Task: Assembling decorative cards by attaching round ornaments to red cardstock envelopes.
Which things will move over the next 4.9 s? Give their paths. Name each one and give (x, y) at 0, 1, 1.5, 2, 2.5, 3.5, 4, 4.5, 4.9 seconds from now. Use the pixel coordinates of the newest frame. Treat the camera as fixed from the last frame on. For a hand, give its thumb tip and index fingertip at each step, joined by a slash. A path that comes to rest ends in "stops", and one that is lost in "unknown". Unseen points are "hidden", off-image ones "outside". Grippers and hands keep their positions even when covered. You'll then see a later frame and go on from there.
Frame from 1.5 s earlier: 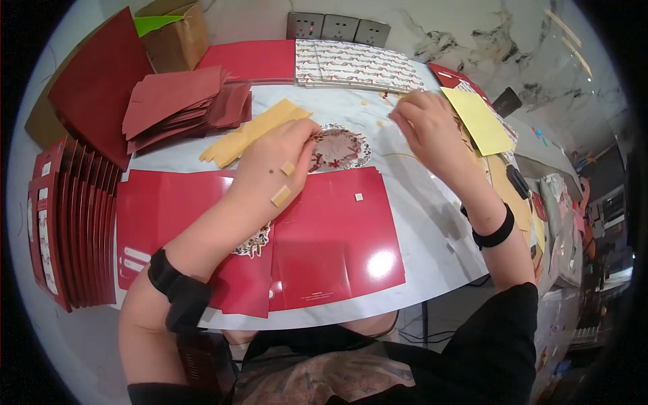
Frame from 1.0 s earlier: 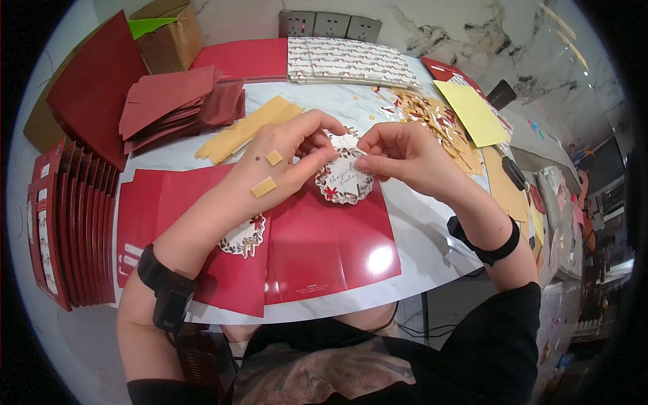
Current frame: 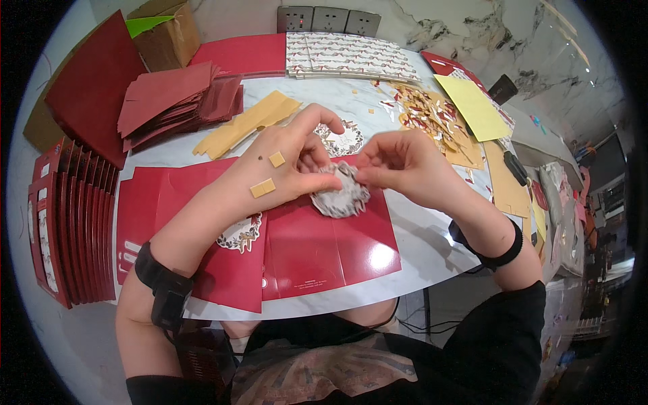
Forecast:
round white wreath ornament: (340, 191) (355, 201) (356, 199) (355, 197) (350, 198) (302, 192) (222, 206) (251, 218) (251, 218)
red cardstock envelope: (326, 237) (326, 237) (326, 237) (326, 237) (317, 228) (277, 222) (235, 244) (262, 257) (262, 257)
small square adhesive foam pad: (276, 159) (294, 192) (296, 198) (296, 204) (253, 158) (173, 115) (196, 125) (247, 143) (299, 162)
small yellow adhesive foam strip: (262, 188) (274, 212) (275, 218) (276, 222) (232, 175) (144, 135) (171, 142) (252, 191) (262, 199)
left hand: (329, 181)/(329, 140) (316, 192)/(337, 176) (313, 193)/(347, 182) (309, 191)/(347, 184) (287, 174)/(266, 165) (232, 149)/(215, 153) (241, 150)/(228, 150) (288, 172)/(299, 153) (298, 173)/(306, 160)
right hand: (360, 174)/(359, 165) (368, 188)/(370, 183) (370, 186)/(370, 182) (375, 168)/(378, 162) (368, 173)/(368, 160) (328, 152)/(331, 157) (244, 156)/(246, 161) (295, 179)/(304, 172) (313, 169)/(313, 161)

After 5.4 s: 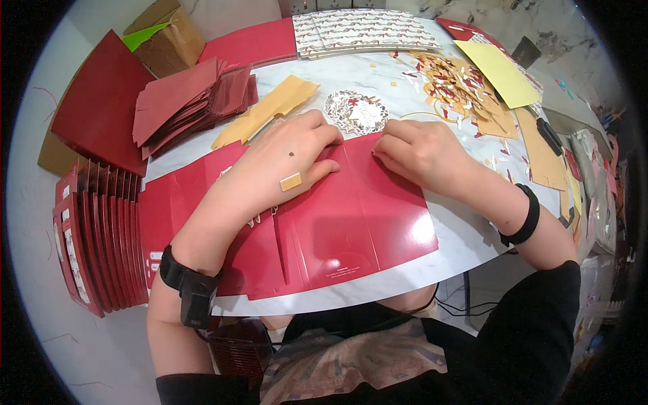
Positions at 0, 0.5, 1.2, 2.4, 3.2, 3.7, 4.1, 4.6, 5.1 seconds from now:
round white wreath ornament: (356, 111) (356, 111) (356, 111) (356, 111) (356, 111) (356, 111) (356, 111) (370, 111) (366, 85)
small square adhesive foam pad: (375, 153) (369, 158) hidden hidden hidden (389, 171) stops
small yellow adhesive foam strip: (291, 182) (292, 180) (293, 181) (288, 178) (289, 177) (287, 181) (286, 184) (280, 171) (278, 164)
left hand: (332, 164)/(335, 142) (332, 165)/(333, 143) (333, 165)/(335, 142) (332, 165)/(333, 143) (332, 164)/(335, 142) (333, 170)/(336, 148) (333, 177)/(338, 150) (331, 181)/(335, 154) (332, 166)/(330, 142)
right hand: (390, 159)/(394, 152) (393, 168)/(395, 160) (395, 171)/(393, 162) (387, 161)/(389, 154) (387, 165)/(387, 158) (414, 101)/(423, 100) (401, 102)/(394, 83) (369, 109)/(370, 89) (371, 75)/(373, 69)

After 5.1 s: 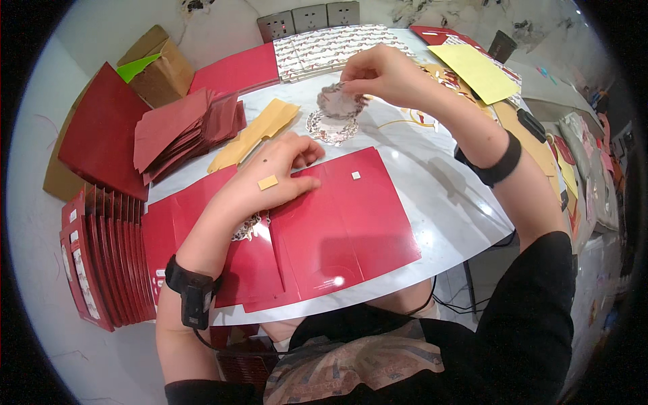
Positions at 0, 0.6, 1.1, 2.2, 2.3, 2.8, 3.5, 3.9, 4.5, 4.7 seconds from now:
round white wreath ornament: (266, 219) (266, 219) (266, 219) (266, 219) (266, 219) (266, 219) (266, 219) (266, 219) (246, 220) (249, 221)
round white wreath ornament: (341, 101) (332, 135) (348, 153) (364, 193) (364, 193) (363, 192) stops
red cardstock envelope: (283, 256) (283, 256) (283, 256) (283, 256) (283, 256) (283, 256) (283, 256) (283, 256) (258, 260) (260, 260)
small yellow adhesive foam strip: (267, 182) (243, 167) (240, 170) (278, 202) (278, 201) (278, 207) (284, 218) (245, 182) (196, 169) (170, 164)
left hand: (317, 180)/(314, 158) (314, 139)/(307, 129) (315, 136)/(309, 115) (331, 193)/(341, 167) (332, 194)/(342, 168) (326, 193)/(348, 174) (320, 180)/(344, 171) (285, 184)/(269, 166) (251, 176)/(247, 170) (243, 173)/(232, 175)
right hand: (346, 91)/(347, 85) (349, 115)/(353, 115) (354, 137)/(366, 137) (371, 179)/(385, 180) (371, 178)/(383, 180) (370, 177)/(383, 176) (378, 167)/(375, 151) (377, 162)/(374, 147) (370, 147)/(371, 147) (367, 144)/(363, 141)

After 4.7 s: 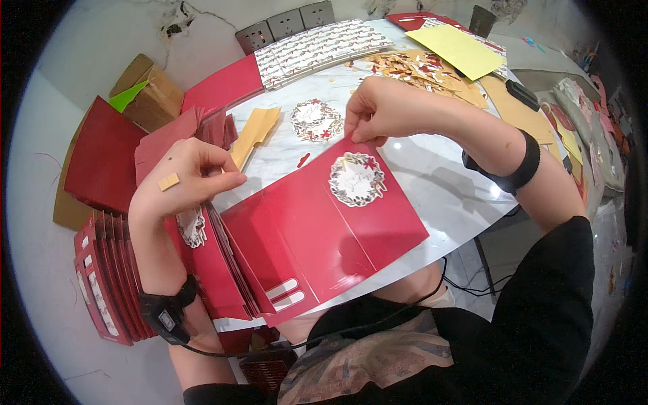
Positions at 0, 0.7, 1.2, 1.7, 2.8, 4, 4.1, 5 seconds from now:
round white wreath ornament: (246, 224) (259, 225) stops
round white wreath ornament: (356, 179) (267, 212) hidden hidden hidden hidden hidden hidden
red cardstock envelope: (322, 228) (283, 255) (283, 255) (283, 255) hidden hidden hidden hidden
small yellow adhesive foam strip: (169, 181) (206, 180) (259, 195) (280, 161) (345, 166) hidden hidden (349, 169)
left hand: (238, 181)/(229, 184) (256, 169)/(250, 164) (294, 179)/(296, 156) (290, 157)/(293, 149) (309, 148)/(306, 151) (315, 163)/(316, 145) (316, 163)/(316, 143) (318, 167)/(316, 144)
right hand: (354, 138)/(351, 135) (283, 116)/(279, 115) (278, 193)/(283, 182) (293, 165)/(288, 157) (367, 173)/(362, 163) (358, 169)/(355, 164) (356, 168)/(354, 162) (318, 110)/(314, 94)

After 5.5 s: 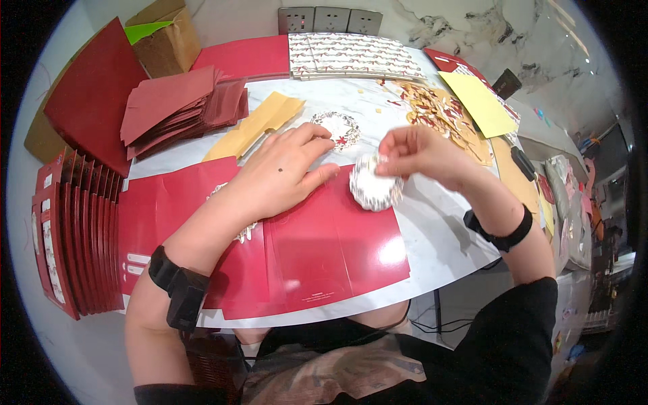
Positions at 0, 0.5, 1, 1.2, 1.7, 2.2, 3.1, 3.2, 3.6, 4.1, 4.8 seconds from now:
round white wreath ornament: (376, 182) (365, 201) (364, 200) (366, 200) (369, 199) (368, 191) (367, 175) (344, 185) hidden hidden hidden
red cardstock envelope: (332, 241) (332, 241) (332, 241) (332, 241) (332, 241) (332, 230) (317, 218) (300, 225) (272, 243) (298, 243) (298, 243)
small square adhesive foam pad: hidden hidden hidden hidden hidden hidden hidden hidden hidden (326, 128) (341, 172)
left hand: (332, 173)/(326, 149) (335, 165)/(330, 164) (338, 190)/(347, 181) (341, 199)/(353, 184) (333, 208)/(349, 183) (300, 156)/(270, 167) (262, 124)/(219, 164) (260, 116)/(218, 161) (274, 149)/(249, 158) (323, 134)/(314, 167) (306, 189)/(301, 157)
right hand: (380, 173)/(383, 163) (367, 187)/(372, 185) (363, 183)/(377, 184) (363, 185)/(377, 184) (370, 180)/(375, 167) (371, 164)/(369, 156) (369, 137)/(367, 131) (346, 141)/(344, 134) (263, 167)/(274, 170) (343, 137)/(328, 135) (351, 178)/(361, 177)

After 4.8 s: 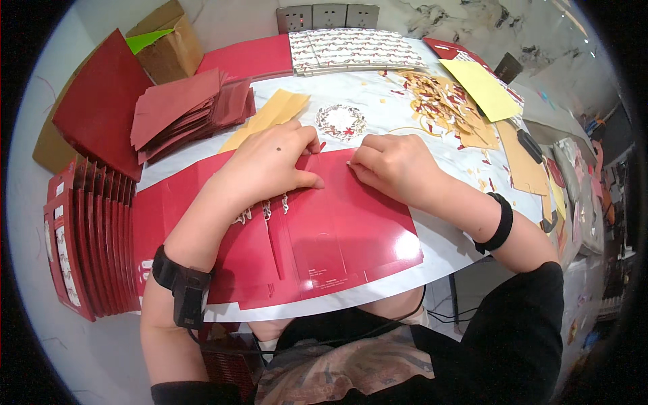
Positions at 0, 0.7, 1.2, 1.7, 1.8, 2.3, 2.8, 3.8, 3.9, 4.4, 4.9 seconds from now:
round white wreath ornament: (341, 122) (341, 122) (341, 122) (341, 122) (341, 122) (341, 122) (341, 122) (339, 115) (337, 113) (327, 116) (330, 123)
left hand: (316, 182)/(309, 151) (321, 186)/(309, 154) (320, 185)/(309, 156) (321, 186)/(308, 157) (320, 187)/(308, 156) (319, 186)/(308, 155) (322, 187)/(308, 156) (324, 150)/(305, 143) (322, 142)/(306, 134) (315, 121)/(305, 116) (320, 126)/(308, 132)
right hand: (360, 168)/(370, 167) (363, 171)/(365, 165) (367, 176)/(367, 168) (362, 172)/(367, 170) (360, 172)/(364, 171) (363, 157)/(367, 149) (390, 97)/(393, 90) (352, 101)/(349, 95) (348, 99)/(346, 93) (330, 99)/(321, 90) (340, 106)/(345, 109)

